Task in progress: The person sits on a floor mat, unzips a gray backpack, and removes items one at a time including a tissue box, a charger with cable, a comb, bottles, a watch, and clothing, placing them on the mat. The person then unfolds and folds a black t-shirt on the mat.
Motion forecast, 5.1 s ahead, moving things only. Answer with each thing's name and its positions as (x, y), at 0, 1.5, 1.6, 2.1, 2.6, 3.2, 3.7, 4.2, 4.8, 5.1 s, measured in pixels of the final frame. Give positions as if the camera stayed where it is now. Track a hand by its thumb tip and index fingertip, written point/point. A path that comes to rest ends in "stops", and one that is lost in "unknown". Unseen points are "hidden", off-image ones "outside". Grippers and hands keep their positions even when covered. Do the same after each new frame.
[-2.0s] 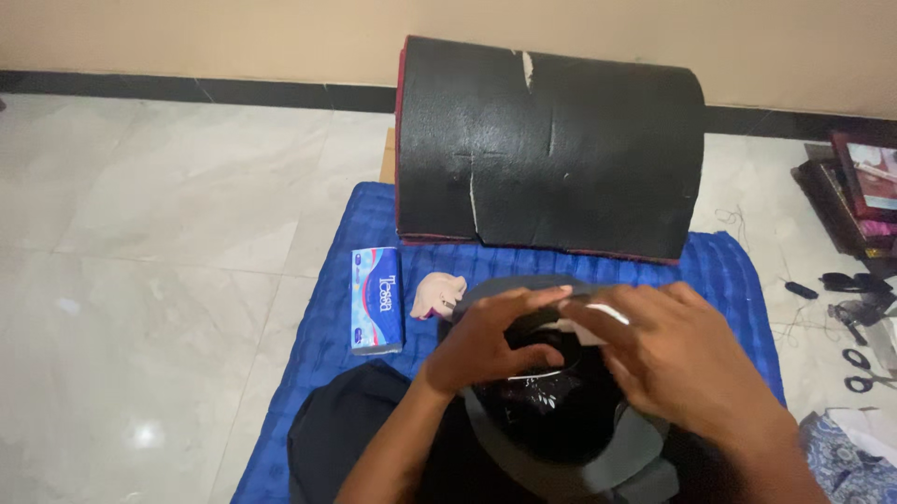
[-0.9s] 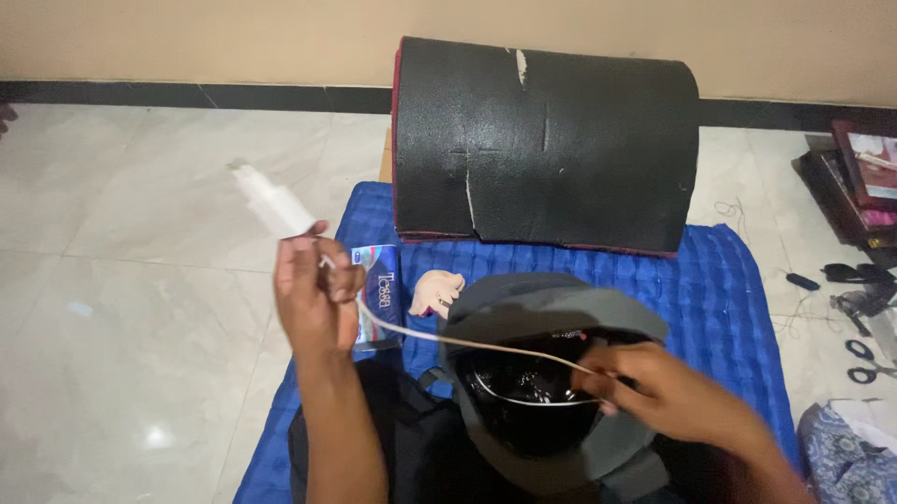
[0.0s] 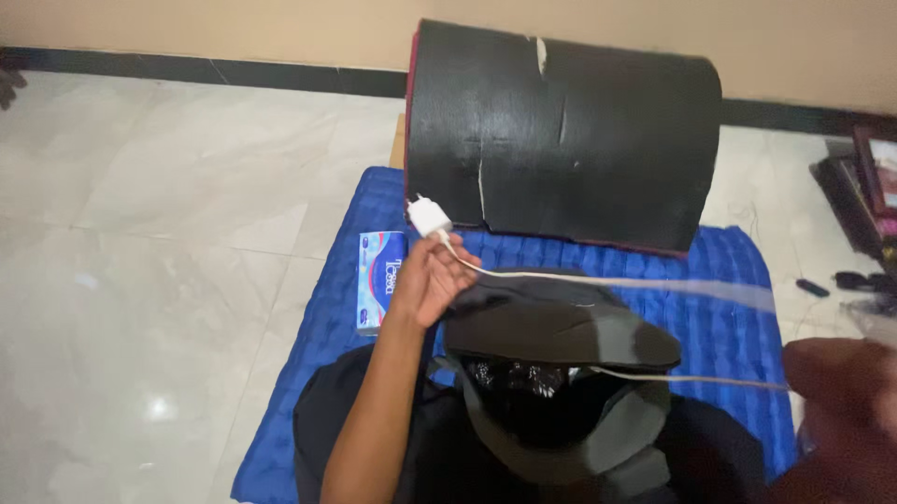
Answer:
white charger with cable: (429, 218) (453, 232) (461, 238) (493, 252) (380, 210) (347, 288) stops
black wristwatch: hidden hidden hidden hidden hidden hidden hidden hidden (549, 431) (632, 335)
left hand: (434, 239)/(454, 245) (456, 255)/(476, 253) (473, 265)/(486, 255) (508, 275)/(512, 259) (398, 231)/(387, 207) (354, 289)/(337, 290) (354, 305)/(342, 305) (352, 299)/(340, 285) (411, 259)/(411, 237) (529, 360)/(541, 323)
right hand: (860, 361)/(835, 396) (762, 191)/(744, 204) (691, 200)/(681, 210) (531, 276)/(524, 285) (528, 279)/(515, 271) (567, 323)/(553, 313) (604, 387)/(590, 338) (567, 379)/(557, 361) (572, 469)/(539, 411) (616, 362)/(611, 305)

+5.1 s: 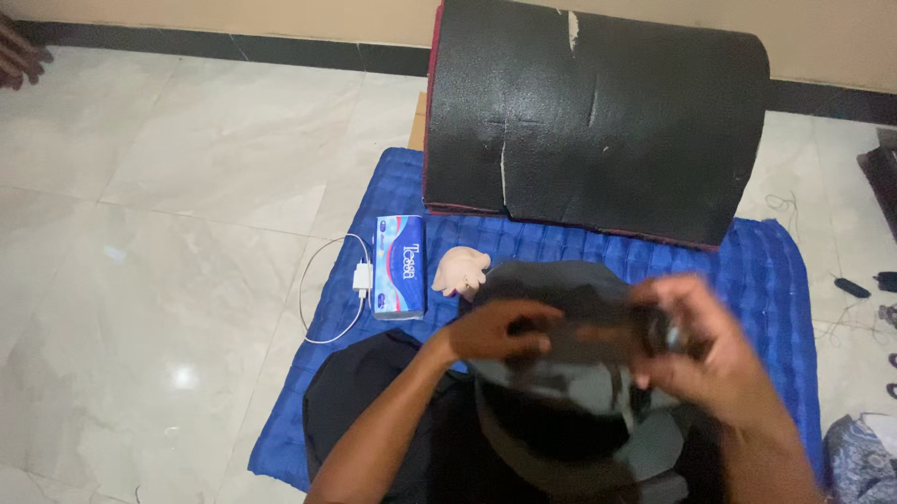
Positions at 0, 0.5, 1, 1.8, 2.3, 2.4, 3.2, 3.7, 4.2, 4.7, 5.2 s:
black wristwatch: (656, 330) (524, 274) (512, 268) (505, 269) (431, 233) (412, 233) (394, 238) (417, 227) (419, 221) stops
blue tissue pack: (399, 266) (399, 266) (399, 266) (399, 266) (399, 266) (399, 266) (392, 260) (410, 244) stops
left hand: (543, 351)/(557, 313) (491, 263)/(522, 266) (493, 261)/(510, 256) (504, 292)/(505, 242) (451, 237)/(421, 227) (434, 234)/(408, 231) (419, 247)/(366, 231) (438, 248)/(395, 210) (434, 233)/(406, 211) (427, 234)/(407, 205) (459, 255)/(437, 242)
right hand: (637, 358)/(634, 298) (522, 303)/(528, 245) (512, 301)/(527, 243) (543, 277)/(518, 236) (517, 284)/(515, 251) (516, 289)/(514, 258) (514, 301)/(510, 280) (515, 303)/(510, 283) (515, 304)/(511, 284) (514, 307)/(510, 286) (538, 312)/(536, 294)

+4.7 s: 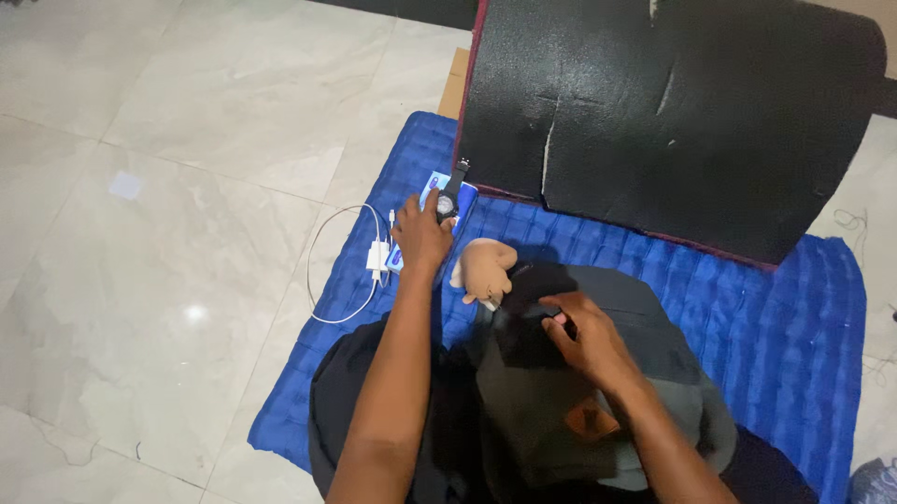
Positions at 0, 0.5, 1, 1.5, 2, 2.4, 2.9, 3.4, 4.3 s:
black wristwatch: (444, 206) (442, 210) (460, 221) (457, 218) (449, 217) (449, 217) (468, 235) (496, 223) (484, 216)
blue tissue pack: (432, 225) (432, 234) (442, 241) (442, 237) (438, 239) (438, 239) (455, 241) (478, 216) (479, 220)
left hand: (453, 224)/(434, 189) (488, 254)/(465, 236) (467, 253)/(438, 207) (463, 248)/(435, 204) (493, 273)/(483, 235) (486, 265)/(472, 253) (460, 269)/(437, 224) (465, 238)/(482, 191) (498, 232)/(473, 210)
right hand: (545, 324)/(543, 299) (574, 335)/(573, 313) (572, 361)/(569, 341) (570, 361)/(568, 341) (580, 361)/(577, 342) (623, 393)/(620, 374) (619, 402)/(617, 385) (611, 405)/(610, 385) (610, 406)/(608, 387)

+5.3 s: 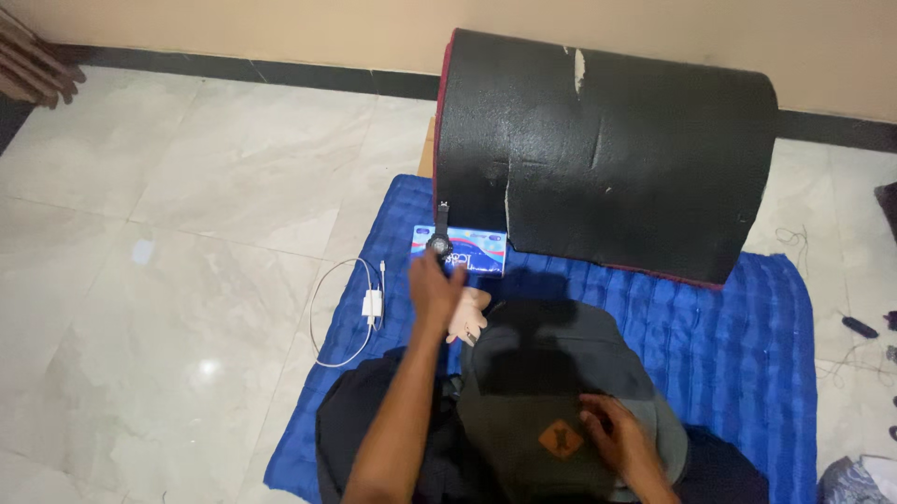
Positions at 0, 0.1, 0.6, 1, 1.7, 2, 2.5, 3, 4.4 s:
gray backpack: (565, 407) (565, 407) (569, 422) (571, 463) (590, 481) (585, 474) (585, 482) (582, 474) (584, 449)
left hand: (463, 267)/(444, 257) (500, 320)/(511, 329) (546, 491)/(554, 474) (547, 352)/(556, 342) (607, 341)/(597, 323) (606, 336)/(596, 315) (597, 340)/(589, 325) (580, 338)/(573, 321) (475, 368)/(486, 347)
right hand: (584, 415)/(582, 398) (581, 418)/(579, 398) (617, 446)/(613, 419) (631, 448)/(630, 435) (580, 411)/(596, 411) (572, 403)/(591, 409) (562, 346)/(563, 330) (579, 389)/(579, 374) (593, 443)/(588, 401)

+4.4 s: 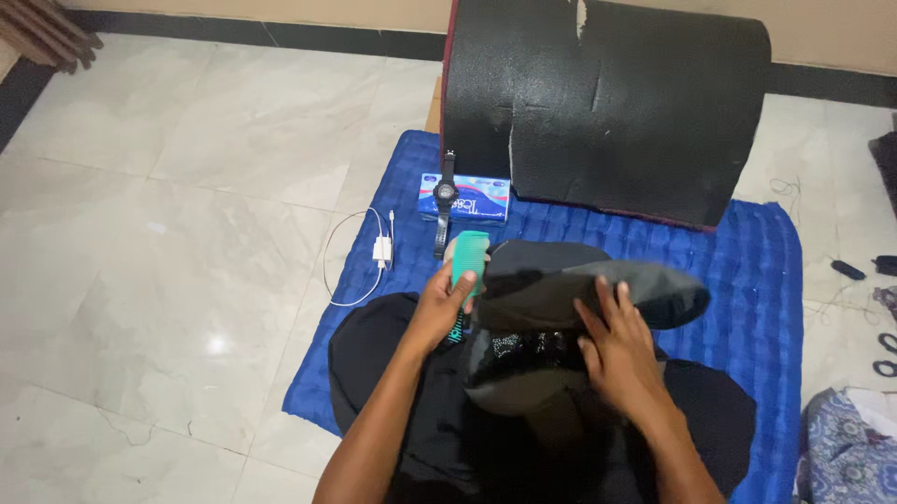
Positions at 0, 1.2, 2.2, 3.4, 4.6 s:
teal comb: (465, 280) (513, 286) (437, 254) (424, 249) (424, 249)
gray-blue squeeze tube: hidden hidden hidden (515, 254) (404, 255)
left hand: (478, 277)/(488, 263) (529, 286)/(530, 284) (435, 246)/(442, 241) (510, 285)/(505, 266) (419, 270)/(409, 262)
right hand: (584, 341)/(579, 306) (573, 274)/(568, 261) (603, 322)/(607, 307) (531, 292)/(529, 268) (538, 337)/(529, 323)

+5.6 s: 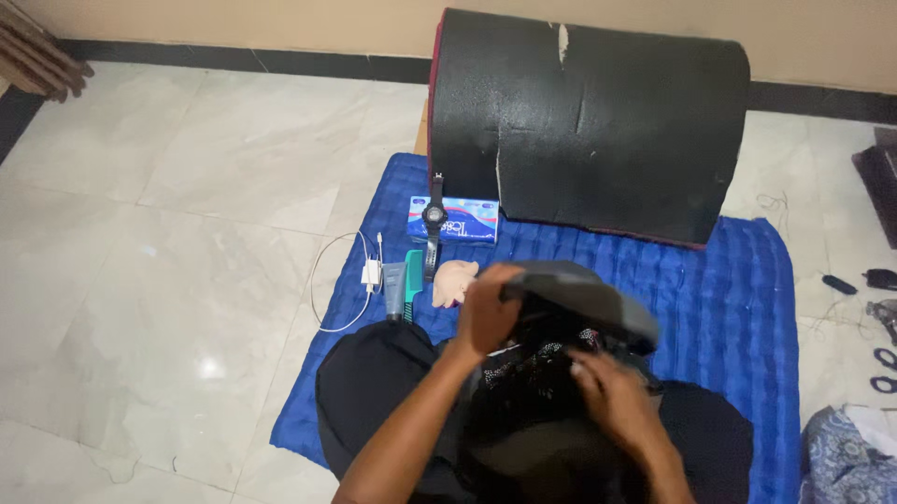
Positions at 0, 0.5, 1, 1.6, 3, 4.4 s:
gray backpack: (558, 375) (551, 375) (543, 358) (546, 357) (560, 371) (566, 361)
small green bottles: hidden hidden hidden hidden (551, 354) (496, 300)
left hand: (520, 295)/(523, 275) (526, 277)/(533, 259) (514, 263)/(519, 244) (511, 268)/(523, 247) (540, 280)/(548, 262) (505, 327)/(499, 303)
right hand: (576, 373)/(570, 346) (543, 311)/(546, 304) (538, 301)/(540, 295) (537, 301)/(538, 293) (540, 369)/(537, 342) (510, 308)/(512, 285)

